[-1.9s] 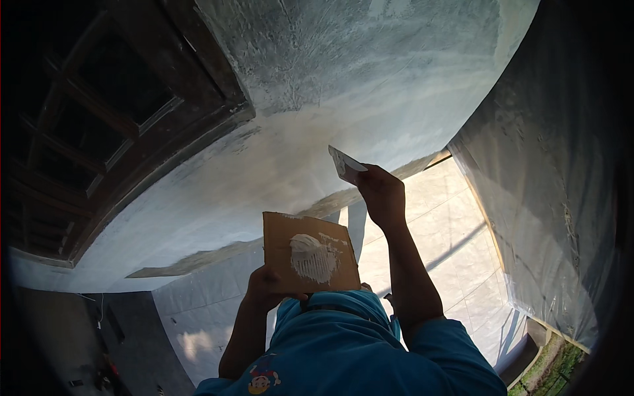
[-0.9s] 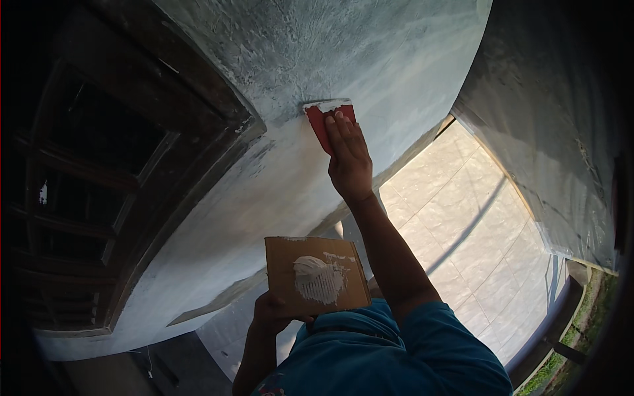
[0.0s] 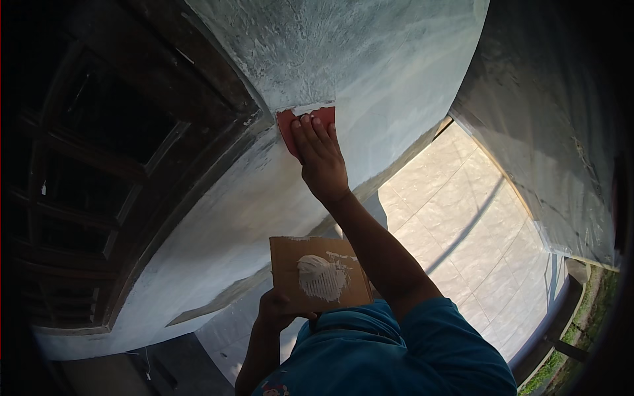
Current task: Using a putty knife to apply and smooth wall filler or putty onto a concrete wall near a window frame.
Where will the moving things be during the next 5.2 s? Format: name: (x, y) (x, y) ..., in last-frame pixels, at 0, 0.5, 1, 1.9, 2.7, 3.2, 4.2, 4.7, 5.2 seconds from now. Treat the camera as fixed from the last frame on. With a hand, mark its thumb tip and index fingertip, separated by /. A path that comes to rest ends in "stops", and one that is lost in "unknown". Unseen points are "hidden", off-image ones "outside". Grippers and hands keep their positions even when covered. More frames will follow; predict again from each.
red plastic putty scraper: (305, 126) (292, 144) (337, 125) (319, 140) (324, 123) (361, 115) (361, 108) (343, 120) (420, 238)
cardboard palette with putty: (320, 274) (316, 274) (312, 275) (319, 272) (320, 274) (319, 275) (324, 273) (327, 270) (328, 248)
left hand: (281, 298)/(302, 282) (278, 298)/(299, 280) (276, 300)/(295, 280) (281, 295)/(304, 276) (284, 297)/(305, 279) (284, 301)/(302, 281) (287, 300)/(304, 281) (289, 295)/(309, 276) (310, 281)/(316, 256)
right hand: (309, 157)/(298, 132) (301, 173)/(284, 151) (338, 152)/(329, 128) (328, 165)/(315, 145) (333, 153)/(320, 132) (371, 138)/(362, 119) (369, 143)/(361, 119) (349, 146)/(340, 125) (420, 245)/(418, 237)

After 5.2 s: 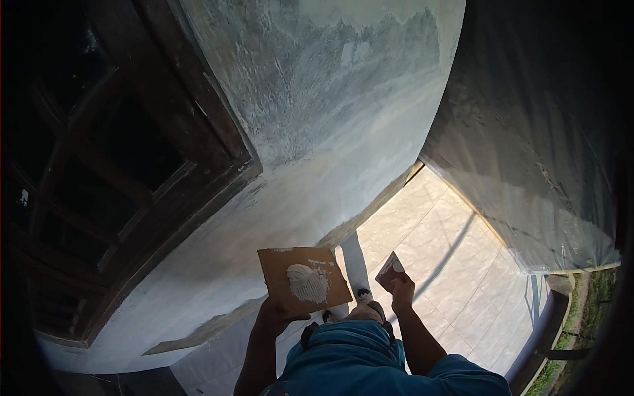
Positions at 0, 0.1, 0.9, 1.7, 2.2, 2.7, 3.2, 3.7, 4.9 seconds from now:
red plastic putty scraper: (390, 272) (392, 278) (422, 217) (453, 218) (451, 212) (422, 227) (412, 230) (413, 233) (380, 203)
cardboard palette with putty: (304, 280) (301, 275) (366, 234) (369, 222) (367, 232) (381, 242) (385, 241) (389, 243) (359, 271)
left hand: (289, 309)/(294, 288) (296, 305)/(297, 283) (364, 277)/(355, 259) (380, 275)/(370, 264) (355, 277)/(346, 258) (369, 261)/(366, 250) (378, 264)/(373, 252) (382, 264)/(377, 253) (337, 288)/(341, 280)
right hand: (391, 279)/(389, 271) (400, 279)/(398, 273) (430, 222)/(426, 216) (463, 226)/(458, 213) (458, 225)/(456, 210) (431, 231)/(424, 223) (423, 235)/(417, 226) (423, 238)/(418, 229) (390, 209)/(383, 200)

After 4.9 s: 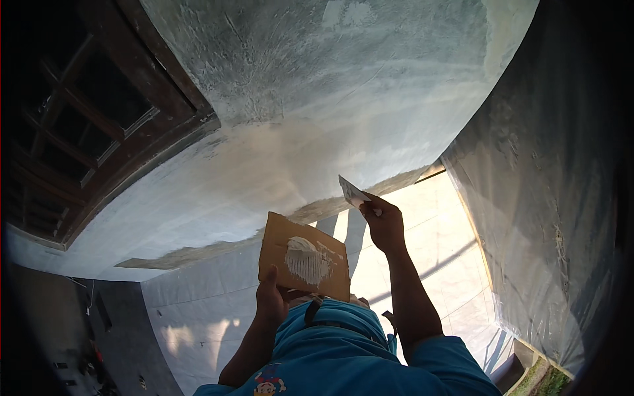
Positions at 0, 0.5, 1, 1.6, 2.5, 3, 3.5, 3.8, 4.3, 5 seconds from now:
red plastic putty scraper: (356, 196) (329, 149) (322, 146) (309, 180) (297, 177) (289, 175) (318, 164) (309, 180) (304, 209) (368, 252)
cardboard palette with putty: (305, 257) (264, 265) (259, 264) (260, 265) (258, 261) (258, 260) (257, 258) (255, 263) (260, 260) (300, 246)
left hand: (272, 265)/(285, 259) (228, 273)/(237, 264) (222, 270)/(232, 262) stops
right hand: (363, 207)/(361, 193) (326, 166)/(328, 148) (318, 167)/(321, 145) (315, 194)/(313, 175) (305, 189)/(302, 170) (294, 188)/(291, 169) (321, 182)/(320, 162) (323, 191)/(320, 172) (319, 220)/(310, 205) (376, 268)/(380, 250)

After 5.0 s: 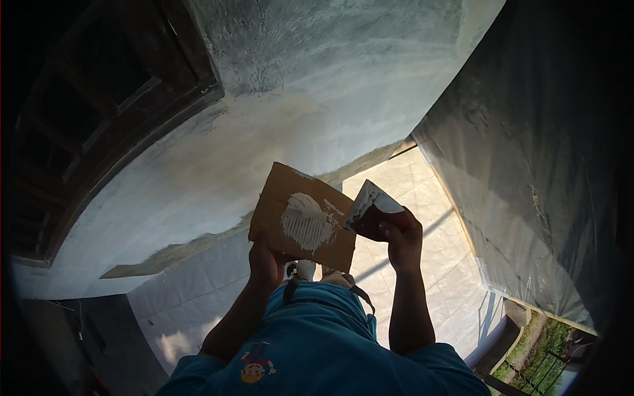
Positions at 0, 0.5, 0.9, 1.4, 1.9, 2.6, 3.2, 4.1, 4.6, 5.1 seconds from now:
red plastic putty scraper: (373, 212) (374, 219) (394, 221) (412, 224) (407, 231) (382, 224) (335, 133) (327, 135) (327, 127) (303, 144)
cardboard palette with putty: (303, 217) (345, 227) (366, 225) (379, 232) (380, 236) (349, 226) (285, 241) (272, 239) (280, 237) (280, 231)
left hand: (258, 228)/(275, 217) (299, 228)/(312, 215) (328, 223)/(337, 212) (345, 227)/(351, 217) (345, 227)/(351, 218) (321, 225)/(327, 219) (244, 254)/(250, 245) (232, 245)/(240, 239) (238, 244)/(243, 236) (239, 236)/(246, 228)
right hand: (384, 226)/(385, 209) (387, 224)/(382, 208) (406, 229)/(400, 211) (425, 230)/(421, 216) (417, 237)/(413, 221) (397, 226)/(390, 215) (335, 149)/(336, 134) (324, 152)/(327, 133) (319, 143)/(325, 126) (304, 158)/(305, 141)

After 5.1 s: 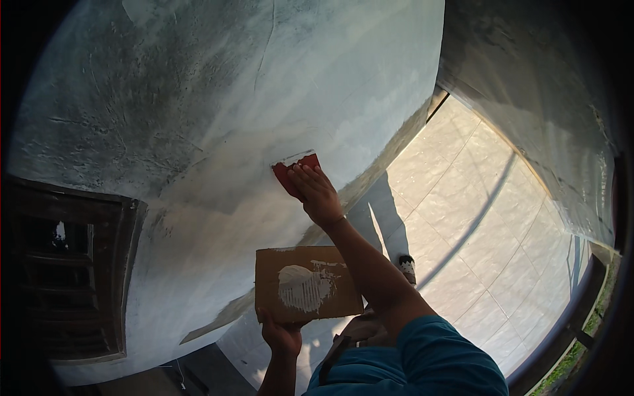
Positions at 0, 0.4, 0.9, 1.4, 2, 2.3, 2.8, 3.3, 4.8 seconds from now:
red plastic putty scraper: (295, 172) (294, 159) (282, 193) (318, 137) (316, 152) (328, 131) (312, 157) (315, 159) (320, 159)
left hand: (258, 310)/(270, 292) (258, 315)/(270, 297) (261, 314)/(273, 297) (262, 322)/(274, 305) (259, 316)/(269, 299) (260, 314)/(270, 296) (264, 312)/(276, 296) (261, 316)/(272, 299) (261, 317)/(271, 299)
right hand: (305, 187)/(294, 169) (305, 175)/(293, 155) (292, 202)/(280, 189) (322, 155)/(315, 133) (323, 169)/(317, 147) (338, 157)/(334, 134) (320, 175)/(316, 153) (329, 176)/(324, 156) (337, 170)/(328, 157)

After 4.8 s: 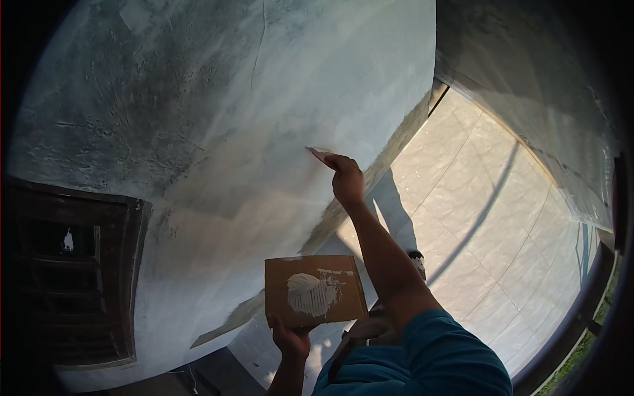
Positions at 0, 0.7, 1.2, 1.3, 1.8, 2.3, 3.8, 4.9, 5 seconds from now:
red plastic putty scraper: (322, 156) (412, 246) (446, 231) (440, 245) (490, 259) (509, 253) (392, 157) (323, 146) (317, 170)
cardboard palette with putty: (314, 291) (326, 281) (339, 263) (340, 266) (429, 279) (454, 279) (369, 304) (320, 312) (317, 313)
left hand: (268, 316)/(278, 298) (287, 308)/(300, 288) (285, 290)/(313, 263) (287, 295)/(315, 263) (371, 294)/(394, 261) (400, 283)/(424, 247) (314, 326)/(337, 302) (268, 327)/(287, 311) (266, 327)/(285, 311)
right hand: (339, 166)/(329, 154) (419, 259)/(417, 247) (472, 245)/(467, 220) (467, 257)/(463, 230) (505, 262)/(497, 235) (522, 255)/(516, 235) (403, 170)/(408, 165) (327, 164)/(322, 142) (330, 178)/(321, 158)

